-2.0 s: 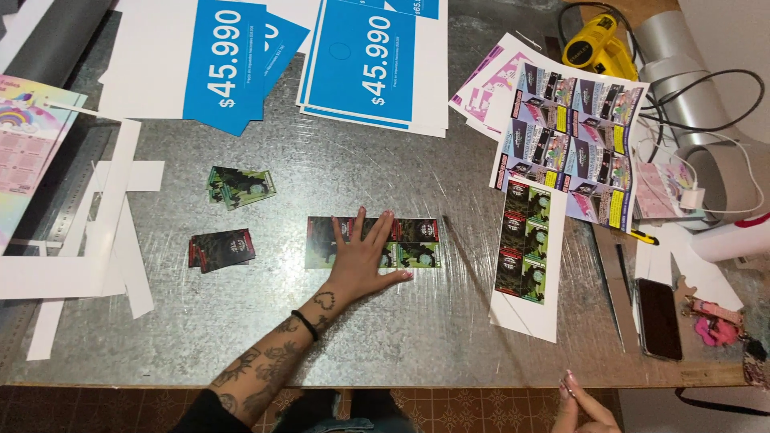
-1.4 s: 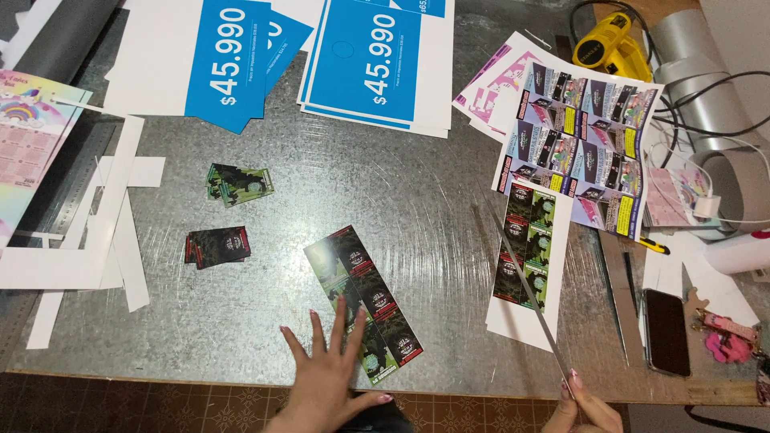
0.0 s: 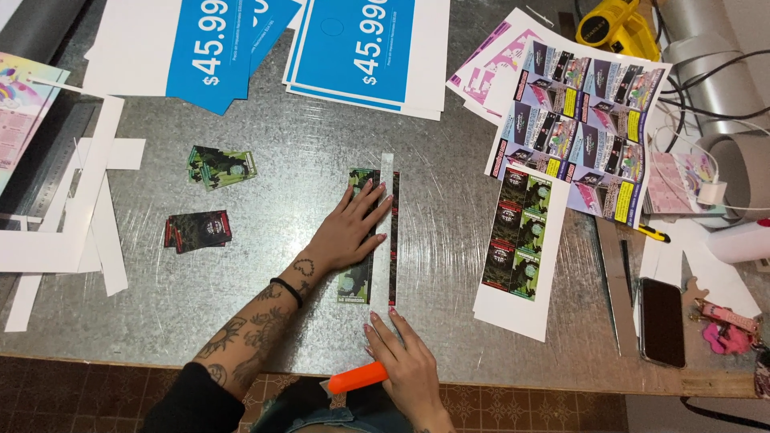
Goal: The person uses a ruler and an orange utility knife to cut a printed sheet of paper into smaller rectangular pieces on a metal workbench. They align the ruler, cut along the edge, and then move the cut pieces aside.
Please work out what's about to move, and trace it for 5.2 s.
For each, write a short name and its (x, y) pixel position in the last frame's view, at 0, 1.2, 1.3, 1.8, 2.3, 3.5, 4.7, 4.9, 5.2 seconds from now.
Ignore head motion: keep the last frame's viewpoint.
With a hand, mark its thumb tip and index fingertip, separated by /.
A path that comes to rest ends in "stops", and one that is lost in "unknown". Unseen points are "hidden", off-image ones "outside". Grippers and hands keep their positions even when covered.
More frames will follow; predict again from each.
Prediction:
orange utility knife: (361, 378) (363, 378) (363, 378) (363, 377) (362, 377) (364, 376) (423, 203) (410, 192) (408, 191)
left hand: (388, 236)/(394, 197) (385, 279)/(394, 199) (385, 280)/(392, 198) (384, 280)/(391, 198) (385, 279)/(391, 197) (386, 283)/(392, 198) (385, 279)/(391, 205) (385, 238)/(393, 208) (383, 243)/(395, 195)
right hand: (371, 350)/(366, 326) (380, 350)/(371, 326) (380, 351)/(371, 326) (380, 350)/(371, 326) (380, 351)/(372, 327) (384, 351)/(372, 327) (418, 222)/(425, 201) (410, 211)/(411, 185) (405, 206)/(406, 184)

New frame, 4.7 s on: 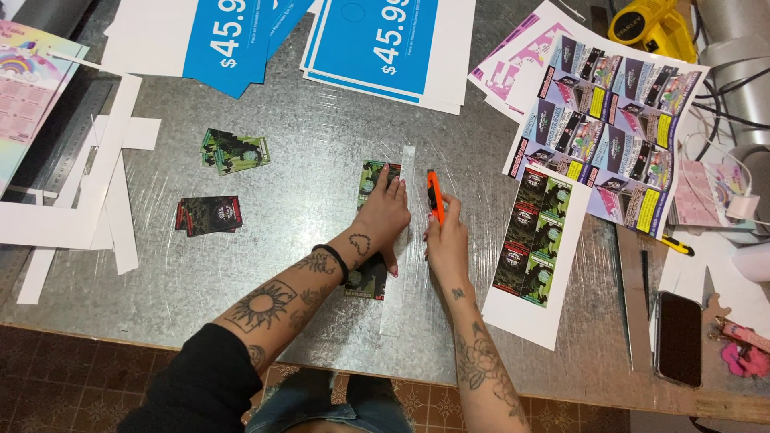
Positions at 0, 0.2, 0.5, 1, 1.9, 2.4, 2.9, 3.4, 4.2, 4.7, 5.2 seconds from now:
orange utility knife: (437, 201) (424, 188) (422, 187) (417, 188) (411, 264) (410, 313) (416, 353) (426, 187) (417, 181) (422, 189) (413, 255)
left hand: (393, 276)/(404, 201) (395, 234)/(405, 204) (393, 239)/(408, 191) (399, 274)/(407, 192) (395, 278)/(407, 191) (394, 278)/(408, 192) (395, 278)/(408, 191) (396, 275)/(407, 194) (398, 275)/(409, 195) (397, 275)/(408, 195) (394, 261)/(408, 193)
right hand: (431, 220)/(439, 198) (423, 208)/(426, 181) (418, 203)/(421, 180) (413, 204)/(415, 182) (413, 289)/(415, 254) (410, 344)/(418, 307) (419, 382)/(427, 346) (424, 204)/(428, 181) (419, 200)/(421, 179) (418, 205)/(421, 188) (419, 275)/(417, 244)

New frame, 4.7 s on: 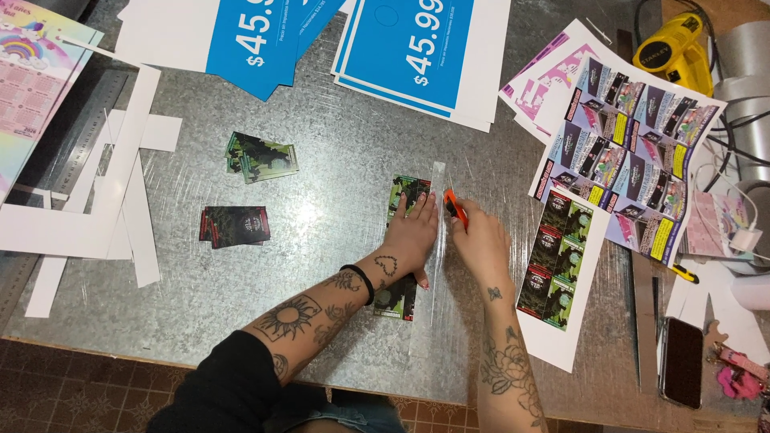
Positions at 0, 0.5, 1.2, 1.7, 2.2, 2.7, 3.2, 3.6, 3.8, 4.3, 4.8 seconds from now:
metal ruler: (430, 256) (430, 256) (430, 256) (408, 267) (406, 265) (410, 266) (411, 264) (411, 262) (409, 263) (411, 263) (415, 268)
orange utility knife: (456, 209) (447, 277) (453, 364) (440, 287) (451, 291) (513, 316) (457, 193) (483, 196) (469, 219) (455, 216) (455, 213)
left hand: (422, 291)/(435, 211) (418, 276)/(436, 208) (419, 291)/(434, 207) (412, 292)/(431, 217) (447, 284)/(454, 238) (456, 295)/(471, 244) (436, 221)/(436, 185) (435, 223)/(434, 185) (434, 221)/(434, 184) (434, 222)/(434, 184) (427, 245)/(438, 206)
right hand: (452, 225)/(453, 207) (453, 298)/(450, 265) (457, 388)/(464, 351) (440, 314)/(442, 296) (447, 320)/(451, 305) (506, 338)/(502, 327) (460, 207)/(452, 217) (475, 219)/(474, 218) (469, 239)/(479, 216) (459, 239)/(462, 216) (460, 233)/(462, 215)

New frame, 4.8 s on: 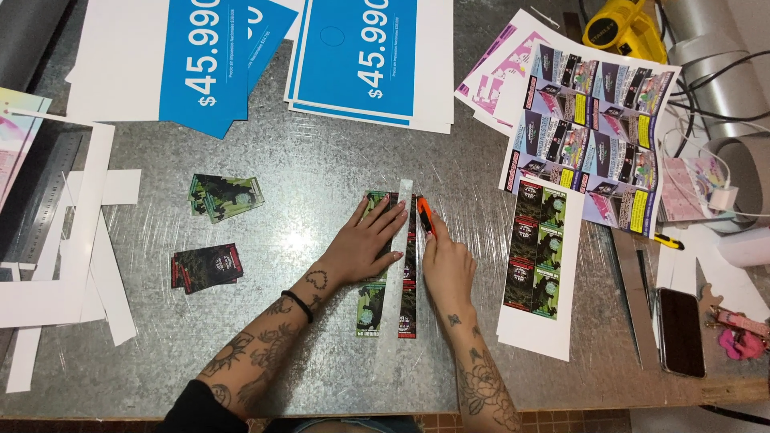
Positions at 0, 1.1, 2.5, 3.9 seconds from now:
metal ruler: (395, 280) (411, 276) stops
orange utility knife: (426, 219) (433, 219) (431, 208) (532, 287)
left hand: (404, 254)/(409, 214) (423, 271)/(416, 209) (419, 272)/(416, 211) (465, 384)/(453, 297)
right hand: (433, 238)/(433, 219) (438, 240)/(435, 217) (435, 226)/(430, 208) (531, 308)/(546, 278)

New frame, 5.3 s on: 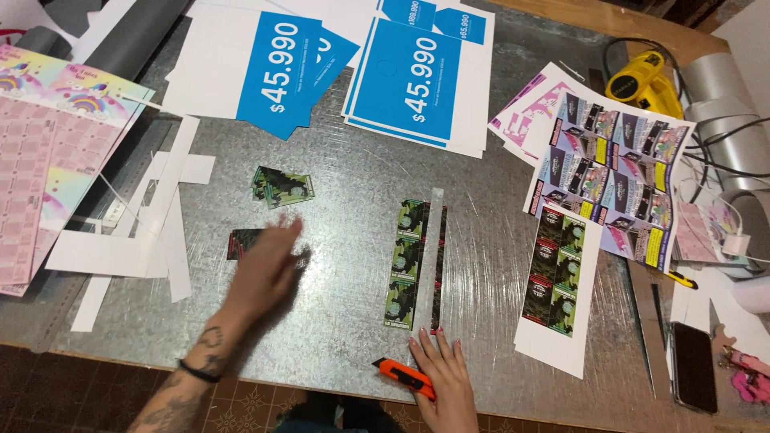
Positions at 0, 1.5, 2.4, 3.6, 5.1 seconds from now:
metal ruler: (428, 272) (409, 265) stops
orange utility knife: (407, 378) (374, 383) stops
left hand: (294, 261)/(301, 219) (412, 250)/(417, 216) (413, 249)/(417, 212) (412, 249)/(416, 213) (400, 297)/(416, 214)
right hand: (417, 386)/(410, 339) (376, 388)/(379, 349) stops

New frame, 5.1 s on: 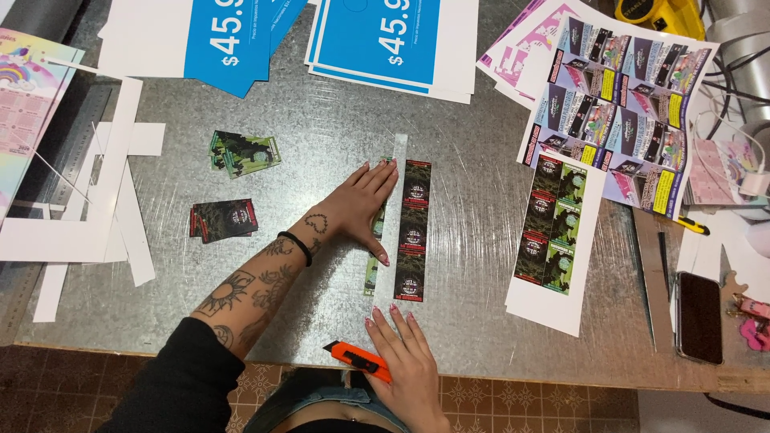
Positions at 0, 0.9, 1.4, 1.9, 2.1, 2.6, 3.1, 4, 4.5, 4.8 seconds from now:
orange utility knife: (360, 360) (363, 357) (362, 358) (363, 359) (363, 358) (447, 313) (419, 179) (410, 174) (407, 198) (405, 215)
left hand: (385, 264)/(399, 173) (387, 265)/(400, 171) (386, 265)/(400, 171) (386, 265)/(399, 172) (387, 264)/(399, 171) (390, 267)/(401, 173) (384, 267)/(399, 176) (391, 231)/(399, 176) (385, 268)/(401, 184) (385, 268)/(398, 188)
right hand: (362, 362)/(367, 321) (360, 360)/(368, 321) (360, 361)/(368, 319) (361, 362)/(368, 320) (361, 361)/(367, 320) (421, 328)/(435, 319) (421, 200)/(424, 178) (408, 191)/(412, 172) (409, 217)/(410, 193) (407, 238)/(409, 214)

